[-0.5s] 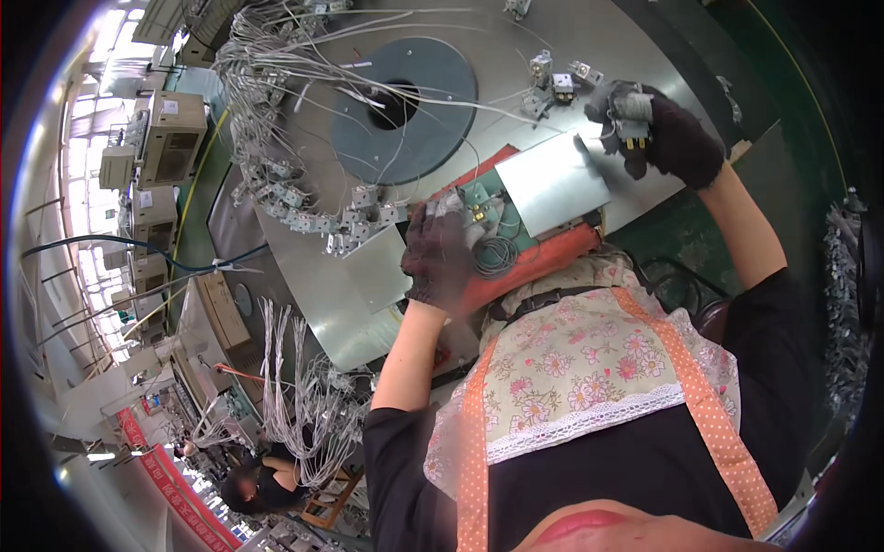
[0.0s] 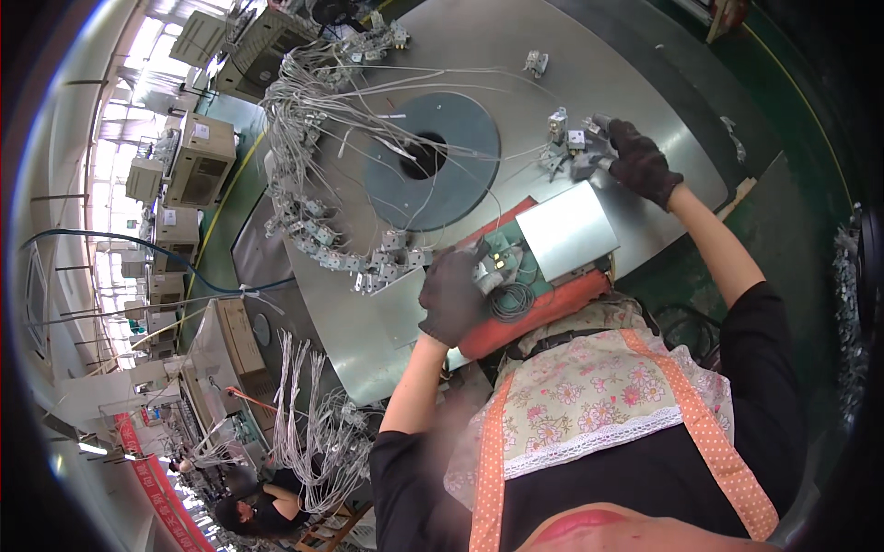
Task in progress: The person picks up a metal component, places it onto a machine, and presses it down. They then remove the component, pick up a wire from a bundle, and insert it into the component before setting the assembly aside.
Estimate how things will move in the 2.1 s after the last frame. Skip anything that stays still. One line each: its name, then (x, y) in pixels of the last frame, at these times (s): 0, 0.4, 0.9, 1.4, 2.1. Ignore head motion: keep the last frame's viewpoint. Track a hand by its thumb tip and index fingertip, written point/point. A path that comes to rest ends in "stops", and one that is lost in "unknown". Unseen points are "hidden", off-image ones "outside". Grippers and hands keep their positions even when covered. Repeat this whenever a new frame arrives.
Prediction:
metal thermostat component with brass terminals: (590, 149) (480, 244) (490, 272) (490, 260) (498, 259)
metal thermostat component with thin wire: (488, 265) (451, 229) (392, 240) (380, 247) (381, 244)
left hand: (502, 275)/(487, 245) (498, 257)/(475, 221) (420, 262)/(415, 228) (411, 259)/(388, 243) (424, 272)/(401, 250)
right hand: (601, 159)/(598, 119) (518, 268)/(477, 241) (506, 274)/(484, 254) (518, 274)/(485, 253) (515, 261)/(503, 249)

